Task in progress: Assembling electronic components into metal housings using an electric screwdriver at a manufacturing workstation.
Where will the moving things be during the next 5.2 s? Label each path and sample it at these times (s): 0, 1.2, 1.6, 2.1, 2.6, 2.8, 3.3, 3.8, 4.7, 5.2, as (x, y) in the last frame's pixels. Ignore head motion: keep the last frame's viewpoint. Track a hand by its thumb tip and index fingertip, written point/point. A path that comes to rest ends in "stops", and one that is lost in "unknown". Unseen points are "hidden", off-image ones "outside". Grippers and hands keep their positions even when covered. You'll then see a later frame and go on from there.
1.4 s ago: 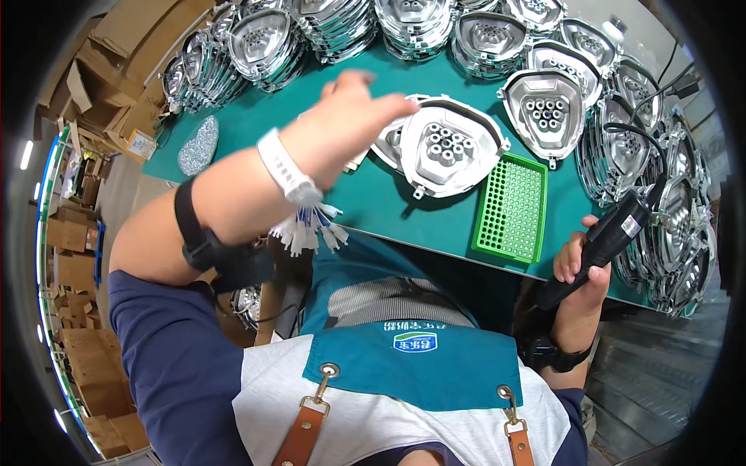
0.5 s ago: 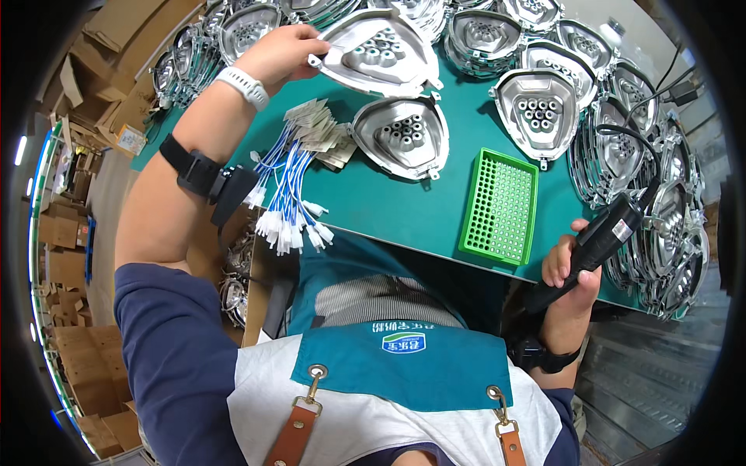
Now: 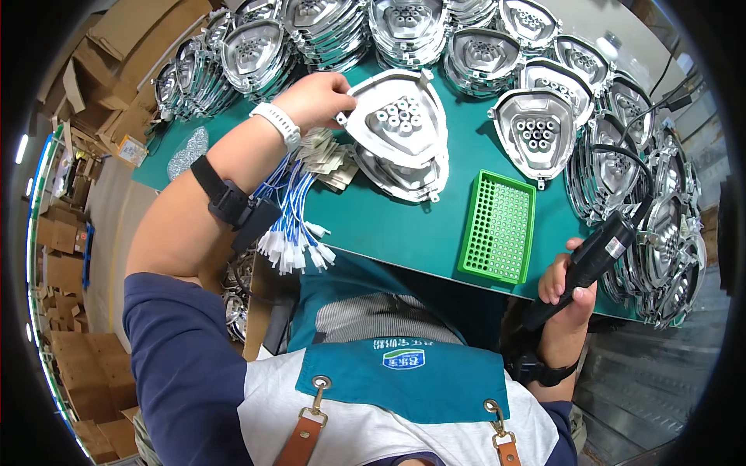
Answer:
black electric screwdriver: (594, 256) (592, 257) (596, 262) (594, 258) (592, 258) (593, 255) (634, 268) (600, 202) (594, 202) (589, 178)
chrome metal housing: (396, 116) (436, 179) (436, 179) hidden hidden hidden hidden hidden hidden hidden
chrome metal housing: (535, 134) (536, 125) (451, 118) (423, 153) (432, 144) (429, 146) (415, 216) (417, 229) stops
white circuit board with blue-white wire: hidden hidden hidden hidden hidden hidden hidden hidden (302, 119) (177, 146)
left hand: (356, 102)/(351, 103) (502, 85)/(495, 76) (394, 90)/(388, 91) (414, 121)/(401, 119) (409, 112)/(411, 115) (404, 118)/(420, 115) (404, 168)/(425, 166) (304, 137)/(311, 110) (303, 133)/(304, 116) (173, 160)/(159, 123)
right hand: (579, 292)/(569, 237) (579, 292)/(566, 238) (581, 296)/(570, 239) (579, 290)/(569, 237) (579, 290)/(566, 237) (581, 288)/(568, 232) (648, 294)/(630, 211) (582, 196)/(589, 156) (559, 190)/(585, 149) (556, 171)/(588, 154)

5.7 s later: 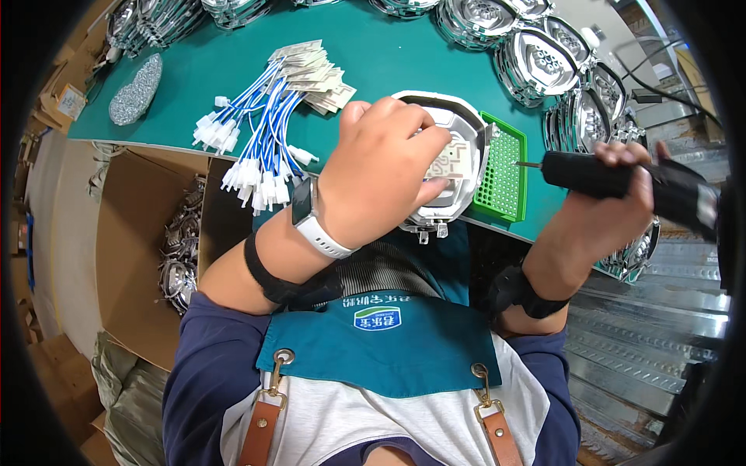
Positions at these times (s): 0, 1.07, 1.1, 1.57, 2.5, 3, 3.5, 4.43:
black electric screwdriver: (629, 183) (574, 148) (573, 144) (586, 154) (572, 112) (603, 174) (592, 162) (589, 145)
right hand: (638, 172)/(654, 141) (597, 162)/(607, 75) (596, 161)/(605, 73) (617, 168)/(621, 82) (567, 113)/(565, 34) (601, 165)/(620, 137) (592, 155)/(605, 115) (578, 121)/(600, 111)

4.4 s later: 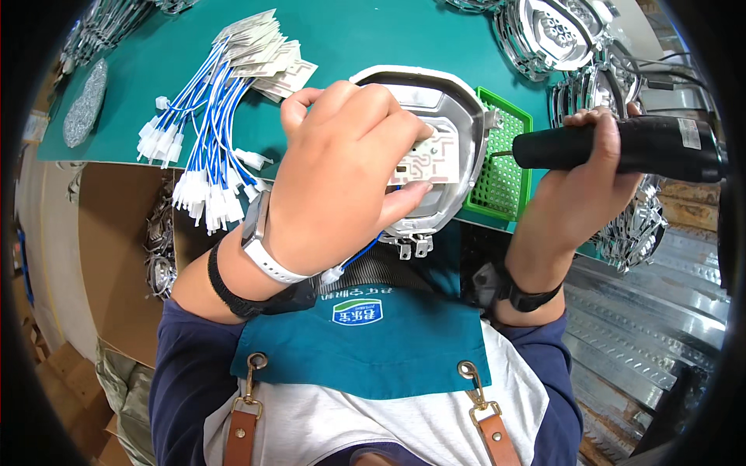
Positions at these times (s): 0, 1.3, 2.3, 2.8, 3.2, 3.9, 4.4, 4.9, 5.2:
black electric screwdriver: (612, 146) (607, 199) (626, 151) (633, 179) (629, 145) (640, 171) (659, 283) (648, 288) (649, 277)
chrome metal housing: (418, 150) (418, 150) (418, 150) (425, 145) (78, 154) hidden hidden hidden hidden
white circuit board with blue-white wire: hidden hidden hidden hidden hidden hidden (257, 24) outside outside
left hand: (405, 183)/(418, 139) (404, 182)/(412, 136) (398, 177)/(408, 135) (426, 177)/(428, 126) (122, 205)/(142, 156) (107, 250)/(100, 259) (244, 25)/(247, 10) outside (299, 65)/outside
right hand: (604, 116)/(627, 104) (650, 260)/(694, 124) (623, 166)/(664, 39) (620, 152)/(651, 130) (593, 135)/(620, 99) (634, 138)/(652, 124) (671, 293)/(698, 235) (665, 318)/(700, 246) (674, 321)/(708, 253)

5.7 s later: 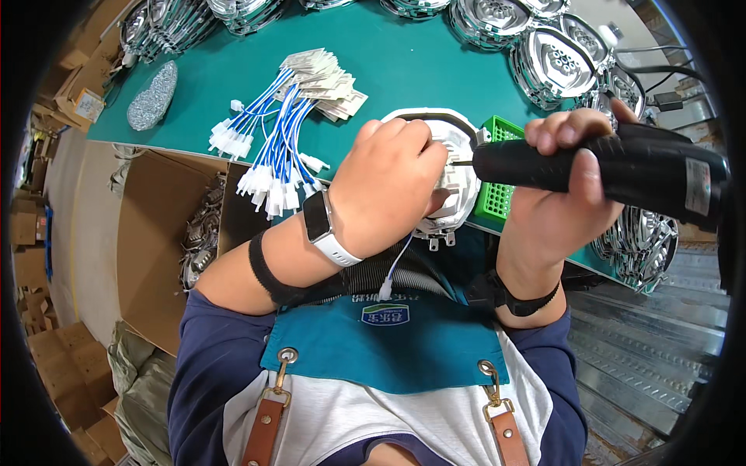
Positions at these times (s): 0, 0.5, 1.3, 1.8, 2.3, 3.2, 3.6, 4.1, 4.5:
black electric screwdriver: (606, 169) (593, 162) (630, 182) (612, 148) (605, 135) (564, 174) (573, 132) (618, 159) (613, 139)
chrome metal housing: (434, 171) (434, 171) (434, 171) (434, 171) (434, 171) (434, 171) (434, 171) (446, 168) (161, 188)
white circuit board with blue-white wire: (453, 171) (448, 173) (447, 172) (443, 170) (445, 169) (442, 172) (437, 175) (448, 162) hidden
left hand: (434, 193)/(438, 159) (434, 193)/(437, 161) (433, 194)/(436, 161) (432, 191)/(434, 159) (436, 191)/(436, 157) (432, 192)/(434, 155) (427, 192)/(431, 161) (442, 184)/(437, 141) (194, 169)/(197, 156)
right hand: (588, 160)/(617, 98) (576, 146)/(603, 94) (635, 165)/(660, 130) (595, 130)/(613, 111) (577, 116)/(602, 113) (623, 212)/(606, 105) (562, 142)/(552, 57) (613, 144)/(621, 115) (601, 132)/(595, 93)

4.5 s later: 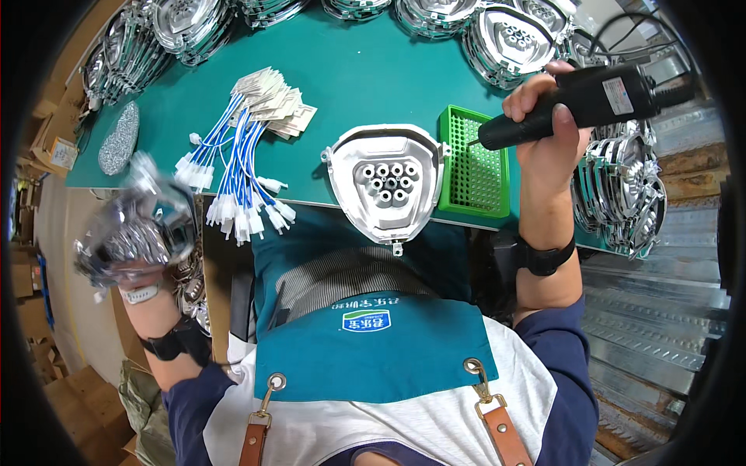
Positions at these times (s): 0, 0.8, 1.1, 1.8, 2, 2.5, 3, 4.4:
black electric screwdriver: (574, 107) (554, 86) (604, 135) (617, 231) (606, 222) (568, 197) (523, 142) (570, 110)
white circuit board with blue-white wire: hidden hidden hidden (124, 41) (129, 48) (393, 183) (401, 185) (399, 183)
left hand: (165, 207)/(166, 194) (153, 177)/(143, 161) (223, 94)/(226, 78) (158, 35)/(141, 14) (132, 53)/(113, 47) (386, 197)/(383, 164) (390, 201)/(392, 170) (392, 201)/(391, 169)
right hand: (559, 103)/(547, 62) (529, 76)/(534, 52) (611, 124)/(608, 86) (658, 272)/(664, 183) (649, 260)/(649, 167) (625, 243)/(620, 115) (515, 140)/(516, 57) (565, 89)/(571, 67)

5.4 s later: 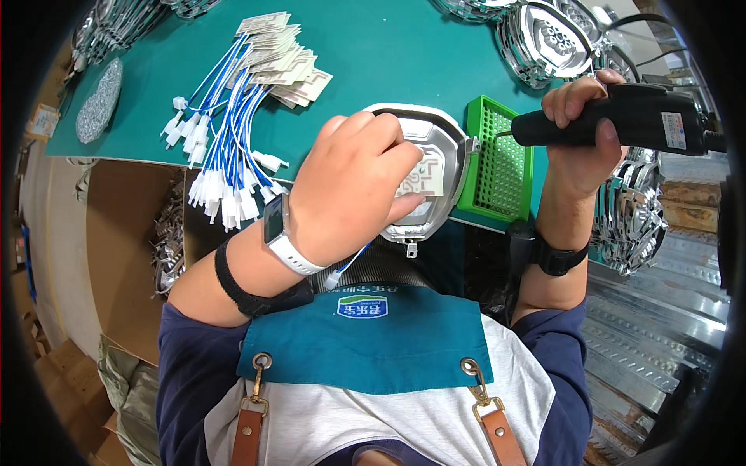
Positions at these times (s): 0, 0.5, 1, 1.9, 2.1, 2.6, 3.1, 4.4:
black electric screwdriver: (608, 120) (604, 112) (609, 136) (602, 203) (575, 186) (568, 148) (638, 207) (586, 218)
chrome metal housing: (414, 172) (414, 172) (414, 172) (414, 172) (414, 172) (414, 172) (414, 172) (163, 287)
left hand: (410, 195)/(417, 159) (407, 196)/(417, 160) (408, 195)/(417, 161) (387, 200)/(394, 160) (390, 197)/(397, 160) (389, 193)/(397, 160) (386, 200)/(394, 160) (145, 286)/(145, 297)
right hand: (612, 127)/(597, 64) (599, 89)/(603, 67) (605, 130)/(602, 79) (672, 240)/(661, 142) (615, 228)/(612, 94) (516, 131)/(554, 57) (680, 228)/(672, 99) (596, 234)/(580, 185)

